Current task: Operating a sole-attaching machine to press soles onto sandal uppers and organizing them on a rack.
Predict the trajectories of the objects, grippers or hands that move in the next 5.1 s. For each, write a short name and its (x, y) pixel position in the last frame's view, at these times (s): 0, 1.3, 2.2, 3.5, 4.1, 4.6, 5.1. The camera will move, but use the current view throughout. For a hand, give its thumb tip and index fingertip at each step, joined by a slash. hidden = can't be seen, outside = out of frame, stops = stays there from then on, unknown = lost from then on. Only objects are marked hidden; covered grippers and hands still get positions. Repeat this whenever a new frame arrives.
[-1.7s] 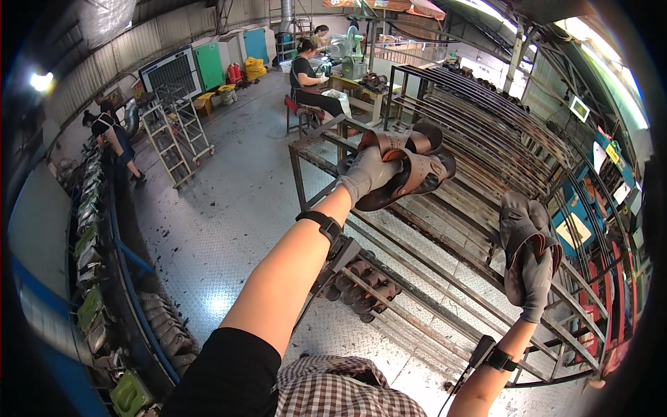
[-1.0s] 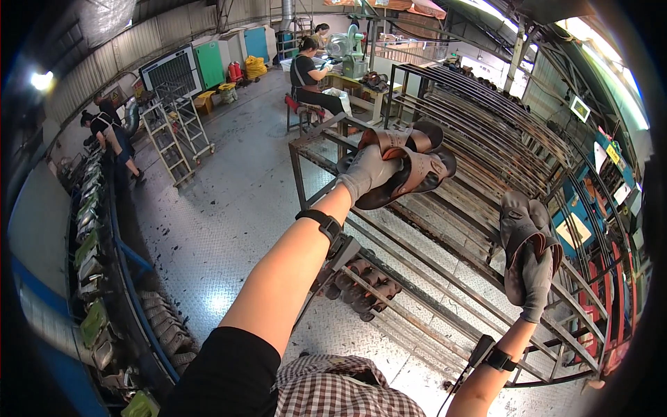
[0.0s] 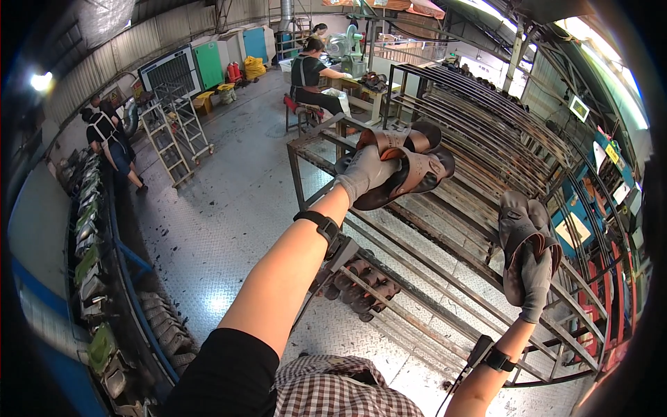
brown sandal upper with blue insole: (406, 177) (404, 183) (414, 193) (125, 279) (89, 250) (77, 207) (74, 201)
brown sandal upper with blue insole: (396, 141) (393, 151) (398, 165) (137, 270) (97, 272) (80, 227) (75, 214)
brown sandal upper with blue insole: (517, 245) (513, 247) (531, 237) (200, 179) (110, 225) (98, 204) (86, 195)
brown sandal upper with blue insole: (542, 235) (544, 242) (550, 220) (190, 160) (104, 209) (95, 192) (84, 185)
left hand: (395, 163)/(394, 149) (386, 173)/(384, 159) (401, 183)/(406, 164) (138, 292)/(138, 289) (98, 274)/(100, 274) (83, 222)/(85, 223) (81, 200)/(87, 203)
right hand: (531, 246)/(539, 243) (527, 252)/(534, 241) (545, 255)/(555, 244) (220, 167)/(223, 168) (113, 216)/(113, 214) (100, 197)/(102, 195) (88, 190)/(90, 188)

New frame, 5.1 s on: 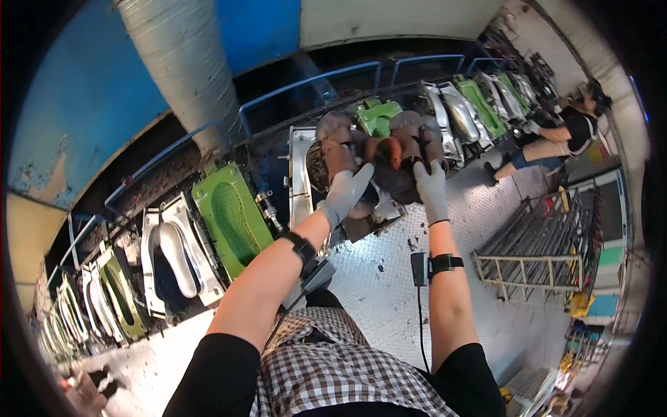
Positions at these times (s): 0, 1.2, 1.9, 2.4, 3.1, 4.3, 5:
brown sandal upper with blue insole: (342, 162) (153, 221) (180, 282) (179, 266) (175, 257) stops
brown sandal upper with blue insole: (331, 141) (353, 163) (353, 163) (353, 163) (378, 163) (328, 189) (342, 190)
left hand: (370, 165)/(366, 185) (170, 259)/(185, 256) (169, 266)/(178, 262) (177, 244)/(168, 231) (247, 232)/(240, 212) (361, 233)/(356, 226) (332, 183)/(330, 181)
right hand: (416, 164)/(429, 161) (183, 238)/(176, 223) (199, 282)/(197, 263) (195, 265)/(190, 240) (388, 189)/(416, 187) (351, 227)/(344, 219) (354, 191)/(353, 175)

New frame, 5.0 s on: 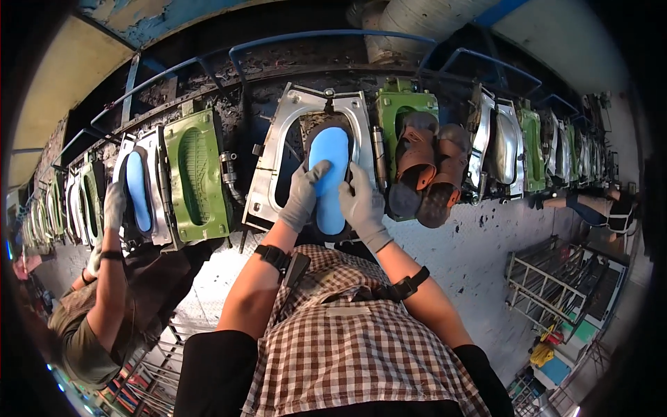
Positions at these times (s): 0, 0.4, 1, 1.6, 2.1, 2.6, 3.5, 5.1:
brown sandal upper with blue insole: (329, 179) (338, 159) (355, 160) stops
brown sandal upper with blue insole: (413, 165) (413, 165) (442, 154) (524, 150) (512, 132) (505, 163) (518, 144) (528, 152)
brown sandal upper with blue insole: (445, 175) (445, 175) (492, 166) (551, 156) stops
left hand: (323, 165)/(325, 159) (334, 144)/(310, 130) (424, 153)/(427, 142) (493, 133)/(481, 131) (478, 162)/(479, 164) (489, 156)/(480, 143) (505, 140)/(487, 124) (546, 186)/(542, 179)
right hand: (344, 185)/(352, 166) (357, 165)/(354, 142) (510, 187)/(516, 170) (533, 173)/(530, 163) (506, 164)/(503, 153) (508, 170)/(509, 158) (521, 152)/(523, 138) (557, 172)/(555, 168)

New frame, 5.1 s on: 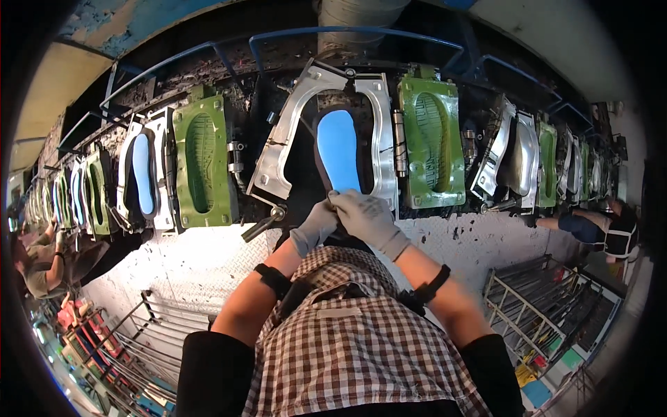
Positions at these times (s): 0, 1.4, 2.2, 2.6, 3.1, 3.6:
brown sandal upper with blue insole: (339, 154) (362, 139) (225, 133) stops
brown sandal upper with blue insole: hidden hidden (284, 329) (284, 329) (281, 326) (259, 309)
brown sandal upper with blue insole: hidden hidden hidden hidden (264, 330) (249, 322)
brown sandal upper with blue insole: hidden hidden hidden hidden (243, 342) (221, 307)
brown sandal upper with blue insole: hidden hidden (241, 342) (241, 342) (242, 337) (210, 299)
left hand: (351, 218)/(354, 206) (356, 194)/(350, 177) (286, 342)/(288, 340) (277, 332)/(282, 328) (271, 336)/(274, 335) (262, 321)/(263, 319)
right hand: (343, 196)/(340, 186) (379, 180)/(373, 165) (260, 304)/(253, 302) (247, 318)/(242, 315) (255, 332)/(249, 331) (225, 296)/(227, 287)

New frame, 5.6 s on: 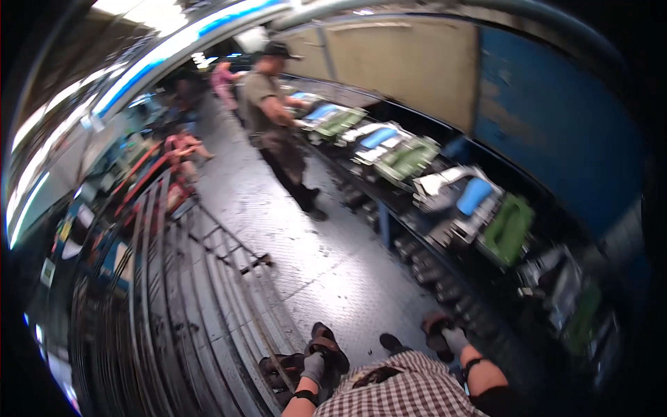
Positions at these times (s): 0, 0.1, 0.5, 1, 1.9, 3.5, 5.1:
brown sandal upper with blue insole: (328, 347) (328, 344) (427, 310) (566, 331) (594, 328) (541, 289) (568, 281)
brown sandal upper with blue insole: (321, 352) (320, 349) (416, 313) (563, 314) (611, 348) stops
brown sandal upper with blue insole: (436, 336) (433, 331) (481, 324) (577, 353) hidden hidden hidden
brown sandal upper with blue insole: (446, 328) (448, 328) (509, 322) (590, 360) hidden hidden hidden
left hand: (320, 352)/(321, 353) (321, 351)/(322, 350) (418, 311)/(422, 309) (562, 328)/(563, 326) (568, 298)/(562, 294) (514, 292)/(524, 302) (582, 242)/(584, 233)
right hand: (440, 331)/(441, 326) (439, 327)/(440, 316) (493, 338)/(502, 331) (578, 364)/(581, 366) (586, 348)/(589, 343) (530, 310)/(531, 305) (594, 355)/(598, 356)

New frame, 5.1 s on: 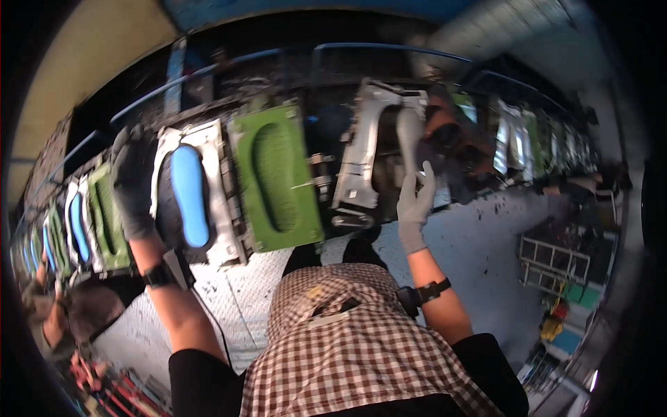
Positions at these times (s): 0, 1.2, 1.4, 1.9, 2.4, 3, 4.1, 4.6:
brown sandal upper with blue insole: (443, 125) (437, 108) (401, 128) (403, 177) (405, 154) (417, 148) stops
brown sandal upper with blue insole: (461, 146) (461, 146) (461, 146) (461, 146) (461, 146) (477, 140) (532, 143) (528, 141)
brown sandal upper with blue insole: (477, 156) (477, 156) (477, 156) (477, 156) (477, 156) (493, 169) (562, 141) (562, 141)
left hand: (138, 157)/(135, 136) (406, 161)/(396, 157) (409, 199)/(397, 188) (395, 194)/(386, 180) (402, 135)/(380, 118) (472, 156)/(448, 129) (535, 149)/(522, 127) (507, 138)/(498, 136)
right hand: (402, 173)/(415, 163) (437, 134)/(440, 120) (397, 170)/(391, 158) (416, 177)/(417, 160) (411, 151)/(416, 129) (479, 184)/(488, 158) (549, 171)/(544, 160) (536, 154)/(531, 147)

